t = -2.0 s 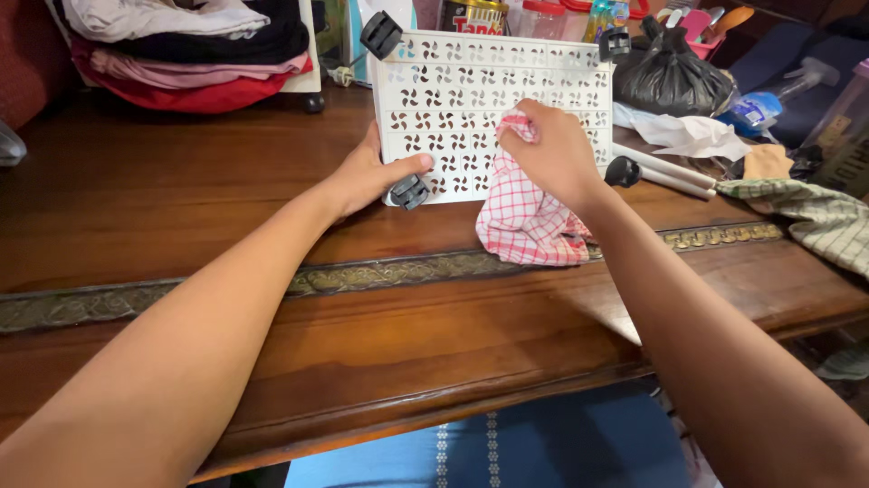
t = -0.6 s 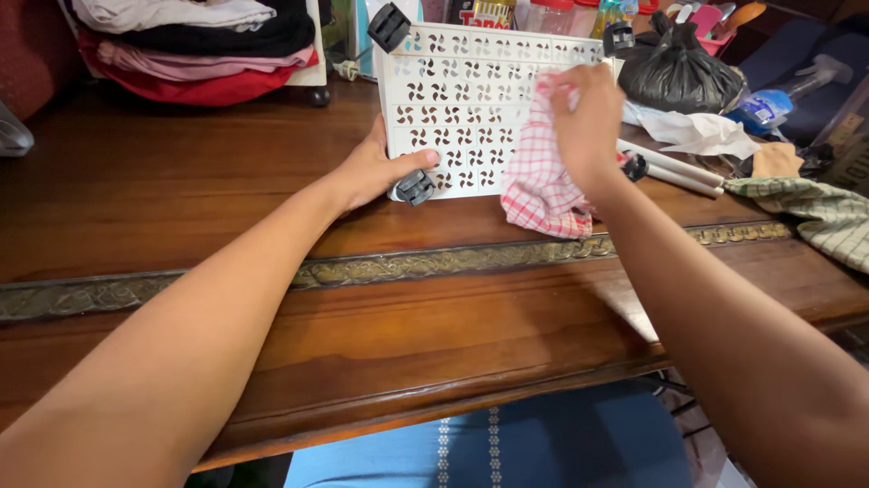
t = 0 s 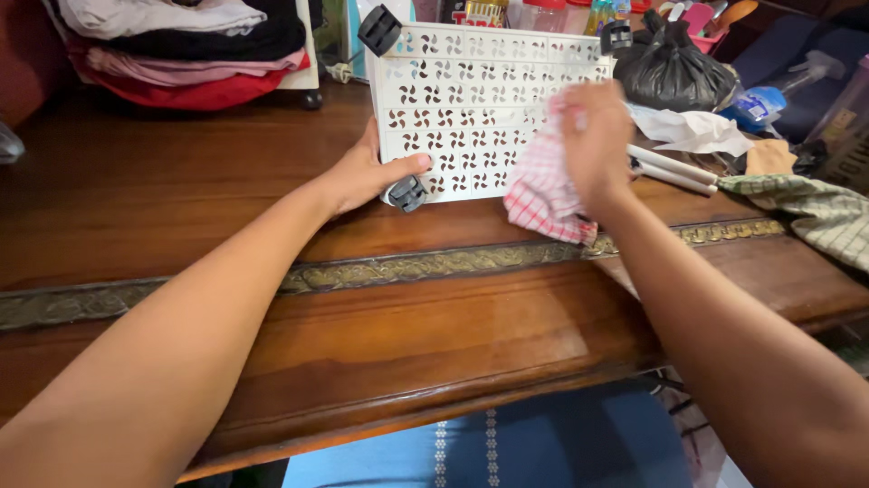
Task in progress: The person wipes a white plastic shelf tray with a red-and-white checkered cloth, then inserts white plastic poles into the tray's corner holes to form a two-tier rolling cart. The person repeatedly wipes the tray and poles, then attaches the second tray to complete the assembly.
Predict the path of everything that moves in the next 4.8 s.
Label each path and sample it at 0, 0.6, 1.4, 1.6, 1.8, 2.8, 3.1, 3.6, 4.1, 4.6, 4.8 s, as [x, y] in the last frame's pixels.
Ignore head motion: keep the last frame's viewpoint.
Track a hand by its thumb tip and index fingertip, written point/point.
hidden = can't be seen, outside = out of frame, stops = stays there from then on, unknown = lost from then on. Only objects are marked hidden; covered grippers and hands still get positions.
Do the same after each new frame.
red-and-white checkered cloth: [546, 183] [550, 174] [547, 166] [549, 161] [548, 150] [591, 127] [576, 122] [577, 130] [522, 117] [390, 116] [400, 117]
left hand: [423, 160]/[402, 111] [424, 163]/[407, 112] [420, 162]/[400, 114] [420, 162]/[402, 117] [420, 162]/[401, 117] [424, 163]/[401, 113] [421, 166]/[404, 115] [420, 166]/[399, 114] [417, 166]/[398, 121] [405, 164]/[408, 135] [399, 169]/[389, 109]
right hand: [572, 114]/[571, 105] [568, 110]/[578, 74] [557, 94]/[563, 69] [550, 99]/[565, 68] [542, 86]/[548, 50] [708, 47]/[688, 41] [628, 30]/[635, 12] [618, 50]/[619, 29] [534, 11]/outside [356, 3]/[376, 7] [385, 5]/[401, 1]

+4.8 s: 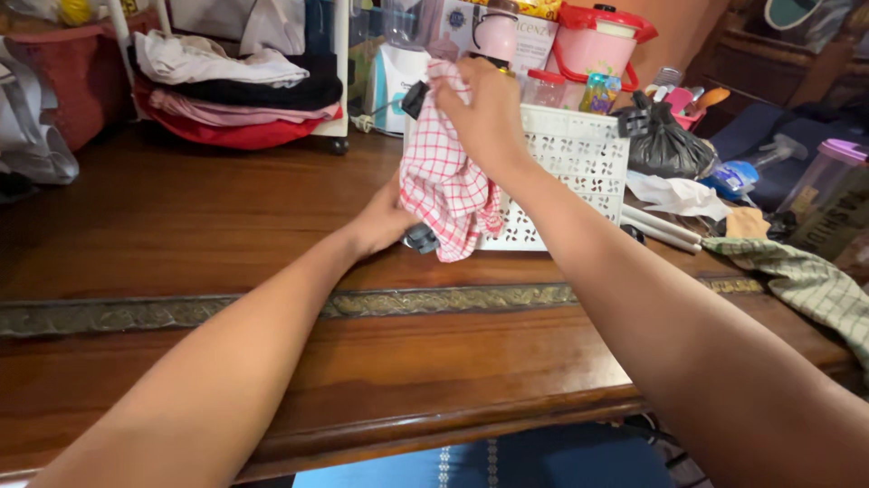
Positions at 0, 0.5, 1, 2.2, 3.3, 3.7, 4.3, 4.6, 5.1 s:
white perforated tray with wheels: [519, 176] [448, 125] [477, 188] [451, 186] stops
red-and-white checkered cloth: [443, 169] [524, 242] [572, 255] [642, 242] [607, 247] [609, 247] [679, 205] [673, 231] [735, 230]
white plastic pole: hidden hidden hidden hidden [555, 187] [599, 191] [668, 259] [663, 269] [677, 276]
left hand: [432, 212]/[426, 162] [418, 180]/[398, 143] [454, 223]/[469, 218] [619, 252]/[602, 265] [573, 205]/[575, 216] [574, 220]/[589, 232] [620, 272]/[601, 276] [612, 272]/[593, 293] [620, 278]/[598, 294]
right hand: [442, 86]/[452, 83] [566, 196]/[578, 189] [611, 239]/[620, 238] [657, 226]/[663, 226] [619, 231]/[605, 233] [631, 242]/[641, 237] [735, 193]/[737, 197] [709, 215]/[703, 228] [774, 234]/[749, 234]

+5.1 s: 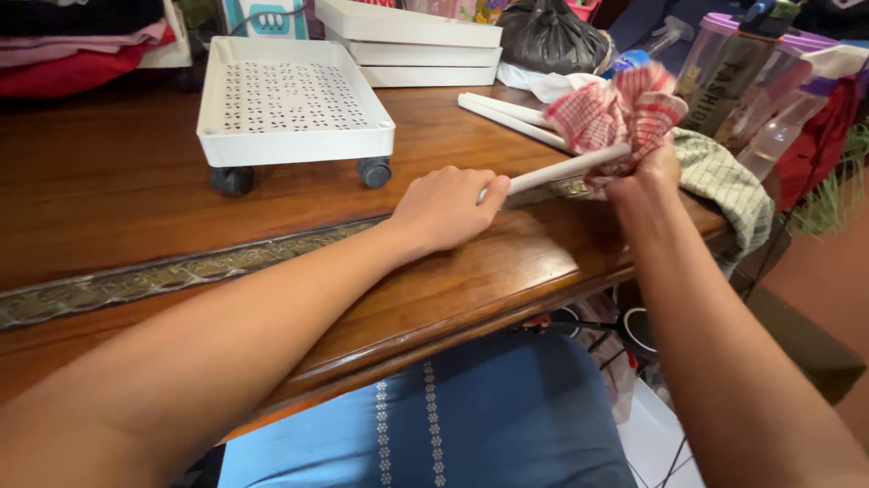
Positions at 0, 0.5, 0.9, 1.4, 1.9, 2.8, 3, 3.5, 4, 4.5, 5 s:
white perforated tray with wheels: [293, 103] [293, 103] [293, 103] [293, 103] [293, 103] [293, 103] [293, 103] [293, 103] [276, 91] [271, 92] [275, 84]
red-and-white checkered cloth: [619, 115] [540, 107] [559, 122] [610, 156] [509, 163] [492, 188] [496, 186] [505, 191] stops
white plastic pole: [559, 171] [523, 122] [501, 131] [493, 147] [492, 145] [476, 78] [452, 54] [389, 27] [435, 15] outside outside
left hand: [504, 183]/[489, 204] [473, 145]/[465, 197] [465, 138]/[469, 187] [474, 144]/[463, 202] [469, 141]/[459, 197] [476, 53]/[483, 69] [448, 17]/[463, 31] outside [359, 156]/[331, 141] [354, 150]/[332, 143] [354, 143]/[336, 143]
right hand: [655, 114]/[633, 118] [596, 94]/[559, 89] [603, 90]/[587, 99] [637, 90]/[621, 92] [540, 76]/[515, 78] [467, 106]/[455, 102] [467, 126]/[474, 108] [439, 106]/[446, 71] [397, 33]/[405, 58] [359, 61]/[374, 53] [363, 68]/[376, 58]

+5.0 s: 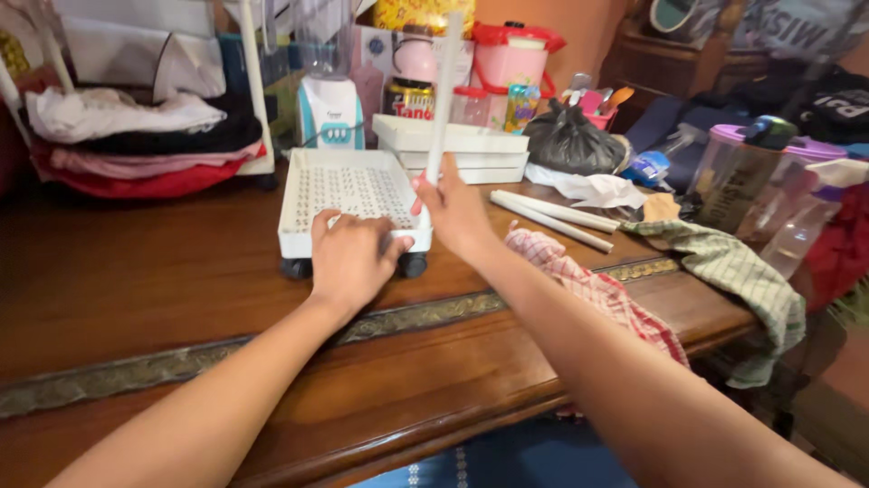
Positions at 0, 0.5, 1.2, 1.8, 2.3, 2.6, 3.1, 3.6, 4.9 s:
white perforated tray with wheels: [352, 198] [349, 206] [355, 211] [352, 223] [383, 229] [407, 241] [341, 238] [369, 208] [351, 210]
red-and-white checkered cloth: [595, 289] [595, 289] [595, 289] [595, 289] [595, 289] [595, 289] [595, 289] [595, 289] [596, 239]
white plastic pole: [440, 119] [437, 127] [439, 121] [433, 140] [502, 138] [542, 137] [483, 113] [462, 115] [438, 133]
white plastic pole: hidden hidden hidden hidden hidden hidden hidden [577, 210] [591, 239]
left hand: [407, 239]/[392, 239] [409, 246]/[391, 242] [412, 246]/[388, 249] [412, 248]/[391, 254] [466, 252]/[450, 252] [455, 239]/[454, 238] [434, 278]/[427, 258] [475, 222]/[475, 194] [560, 260]/[554, 250]
right hand: [417, 181]/[427, 172] [417, 183]/[416, 161] [426, 195]/[425, 177] [421, 208]/[423, 200] [466, 210]/[486, 191] [504, 230]/[516, 226] [536, 202]/[525, 193] [588, 227]/[595, 230] [669, 193]/[642, 206]

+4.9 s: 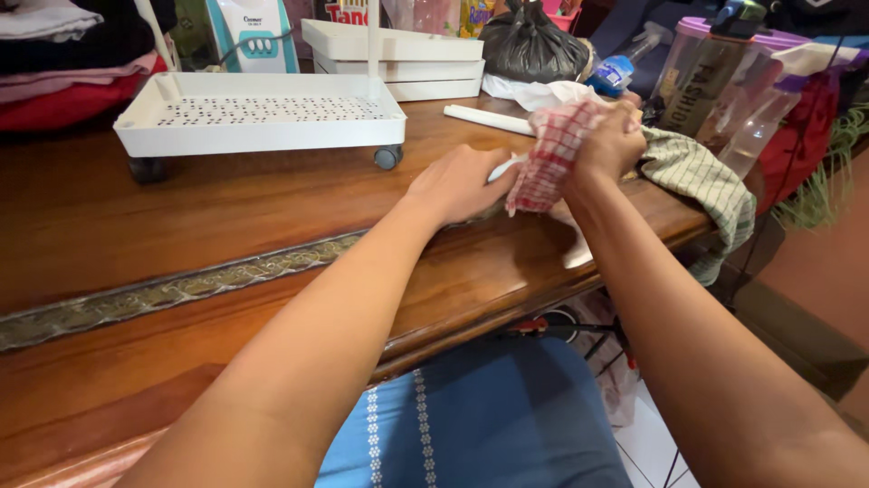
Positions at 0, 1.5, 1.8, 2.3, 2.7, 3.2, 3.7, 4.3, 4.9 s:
red-and-white checkered cloth: [557, 149] [530, 190] [513, 124] stops
white plastic pole: [550, 146] [396, 77] [418, 56] [485, 20] [403, 1] outside outside outside outside
left hand: [516, 172]/[510, 162] [416, 75]/[416, 79] [449, 67]/[450, 80] [382, 142]/[367, 123] [376, 123]/[363, 119] [375, 120]/[362, 124] stops
right hand: [635, 92]/[606, 110] [502, 198]/[518, 145] [459, 144]/[454, 125] [449, 48]/[439, 81] [390, 59]/[401, 77] [391, 68]/[399, 87] [375, 25]/[363, 40] [392, 30]/[384, 41] [394, 46]/[390, 52]

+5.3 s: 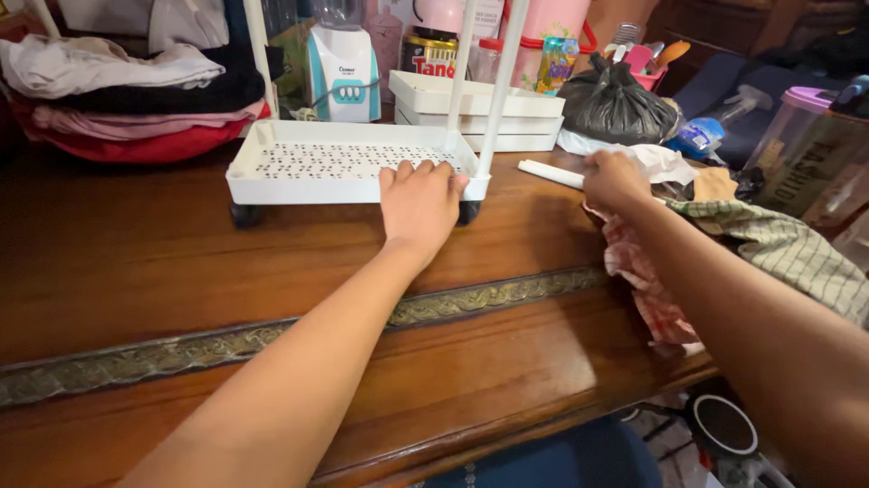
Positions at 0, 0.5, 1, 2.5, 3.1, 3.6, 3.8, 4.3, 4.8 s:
red-and-white checkered cloth: [645, 278] [645, 278] [645, 278] [611, 192] [628, 243] [554, 260] [597, 231] [563, 278] [537, 281]
white plastic pole: [460, 65] [436, 47] [423, 115] stops
white plastic pole: [502, 79] [520, 64] [512, 130] stops
white plastic pole: [581, 180] [592, 175] [586, 147] [596, 219] [593, 214] [617, 203] [657, 217] [603, 164] [477, 158]
left hand: [462, 180]/[447, 186] [482, 165]/[475, 153] [548, 172]/[517, 148] [546, 236]/[512, 256] [542, 227]/[511, 248] [562, 229]/[530, 256] [568, 242]/[536, 253] [550, 208]/[542, 218] [528, 177]/[524, 202]
right hand: [590, 174]/[589, 163] [592, 188]/[597, 176] [589, 158]/[592, 146] [648, 177]/[645, 174] [629, 195]/[608, 191] [576, 200]/[567, 201] [627, 184]/[602, 185] [567, 223]/[558, 226] [519, 249]/[532, 219]

